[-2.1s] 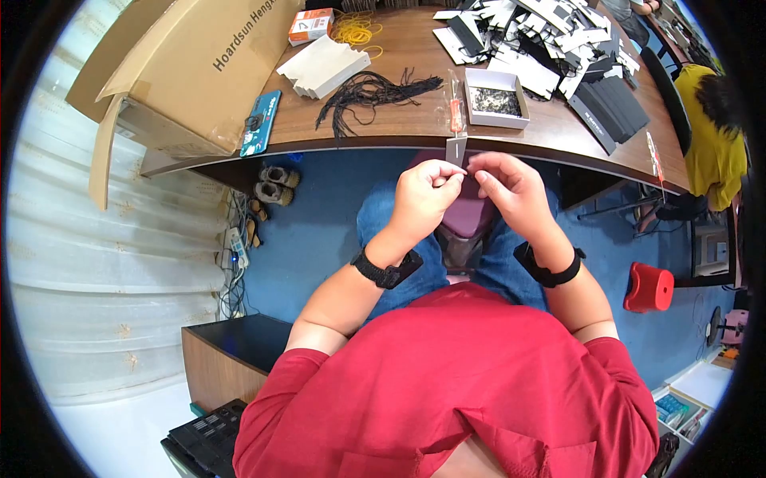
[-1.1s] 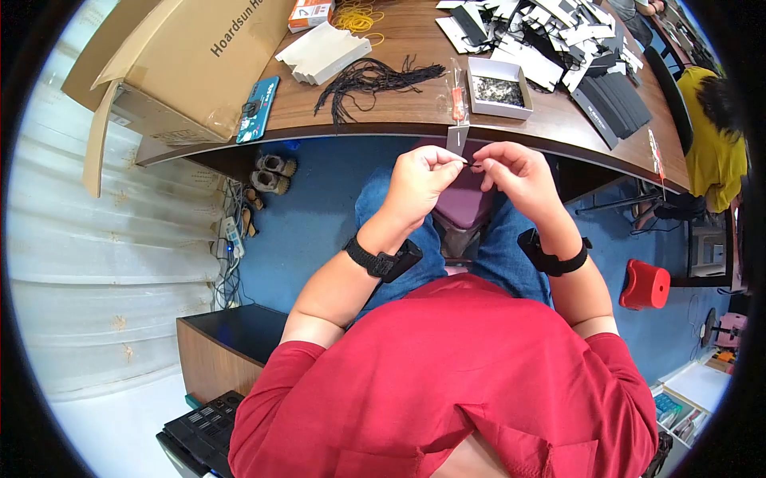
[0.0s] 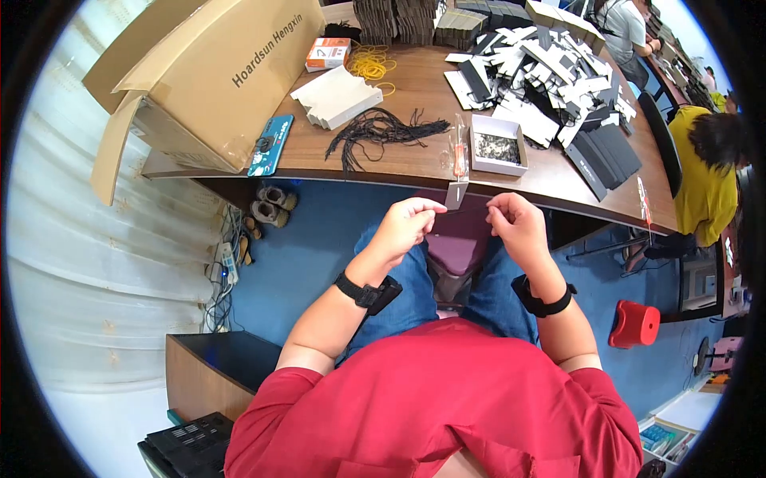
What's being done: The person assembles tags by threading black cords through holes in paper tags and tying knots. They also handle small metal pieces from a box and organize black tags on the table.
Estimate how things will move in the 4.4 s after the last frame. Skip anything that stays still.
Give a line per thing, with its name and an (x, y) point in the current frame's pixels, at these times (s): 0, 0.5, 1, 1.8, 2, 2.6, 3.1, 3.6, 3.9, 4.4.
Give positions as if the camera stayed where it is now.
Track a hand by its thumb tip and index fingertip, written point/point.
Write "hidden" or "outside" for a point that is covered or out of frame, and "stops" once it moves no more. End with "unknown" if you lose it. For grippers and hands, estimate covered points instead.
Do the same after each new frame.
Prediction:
single paper tag: (456, 195) (456, 195) (457, 196) (456, 193) (456, 193) (456, 193) (453, 203) (450, 219) (451, 222) (465, 219)
thin black cord: (469, 212) (456, 220) (456, 226) (457, 216) (457, 200) (461, 205) (457, 205) (456, 212) (460, 214) (463, 220)
left hand: (435, 210)/(445, 208) (451, 222)/(452, 175) (453, 230)/(460, 186) (447, 218)/(448, 213) (442, 200)/(442, 197) (457, 208)/(458, 205) (452, 216)/(457, 217) (450, 225)/(453, 226) (444, 226)/(446, 230) (435, 227)/(438, 232)
right hand: (491, 211)/(490, 207) (464, 224)/(458, 219) (459, 233)/(458, 226) (467, 217)/(467, 216) (469, 202)/(470, 202) (467, 210)/(469, 207) (463, 206)/(466, 201) (457, 206)/(457, 205) (472, 201)/(467, 204) (484, 207)/(465, 193)

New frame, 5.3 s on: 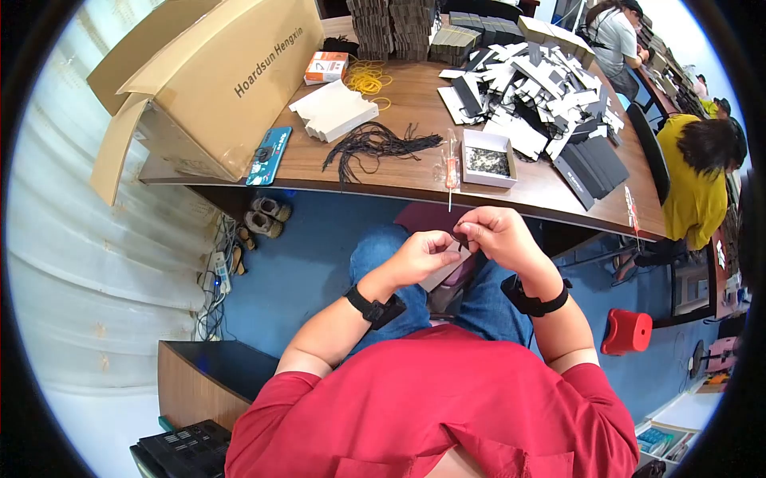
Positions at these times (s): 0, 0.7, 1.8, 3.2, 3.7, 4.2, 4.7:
single paper tag: (444, 268) (459, 260) hidden hidden hidden hidden hidden
stack of black tags: (579, 176) (579, 176) (579, 176) (579, 176) (574, 169) (576, 165) (577, 160)
left hand: (458, 256)/(461, 253) (458, 260)/(454, 244) (406, 162)/(399, 141) stops
right hand: (463, 226)/(461, 230) (466, 264)/(467, 258) (526, 169)/(526, 169) (538, 145)/(553, 111) (572, 188)/(580, 180) (582, 183)/(591, 167) (578, 177)/(595, 163)

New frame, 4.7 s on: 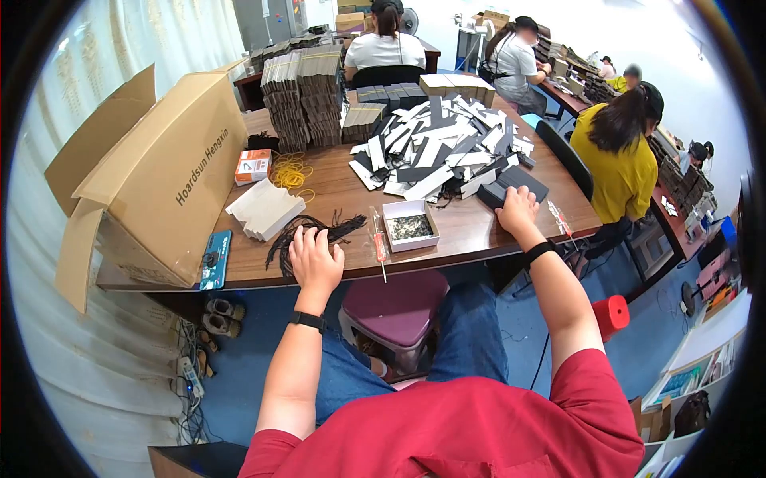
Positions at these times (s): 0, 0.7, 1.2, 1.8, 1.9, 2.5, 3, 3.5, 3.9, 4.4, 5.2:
stack of black tags: (496, 196) (497, 198) (498, 196) (498, 197) (497, 197) (529, 188) (515, 197) (504, 207) (502, 208) (440, 269) (389, 291)
right hand: (498, 212)/(511, 194) (503, 215)/(510, 192) (505, 211)/(510, 190) (506, 209)/(509, 190) (506, 209)/(508, 190) (522, 188)/(527, 176) (504, 209)/(511, 196) (517, 222)/(518, 205) (511, 221)/(512, 205) (441, 290)/(438, 267) (391, 315)/(383, 295)

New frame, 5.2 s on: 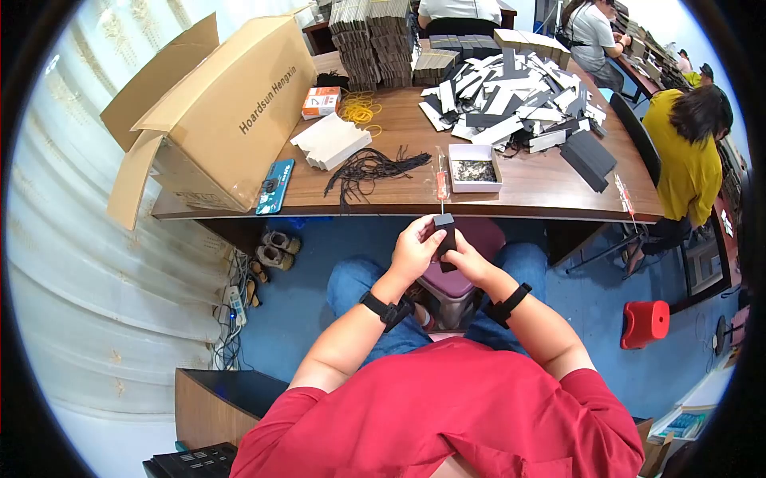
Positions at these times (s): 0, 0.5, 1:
right hand: (443, 257)/(437, 236) (441, 245)/(439, 228) (444, 235)/(446, 218)

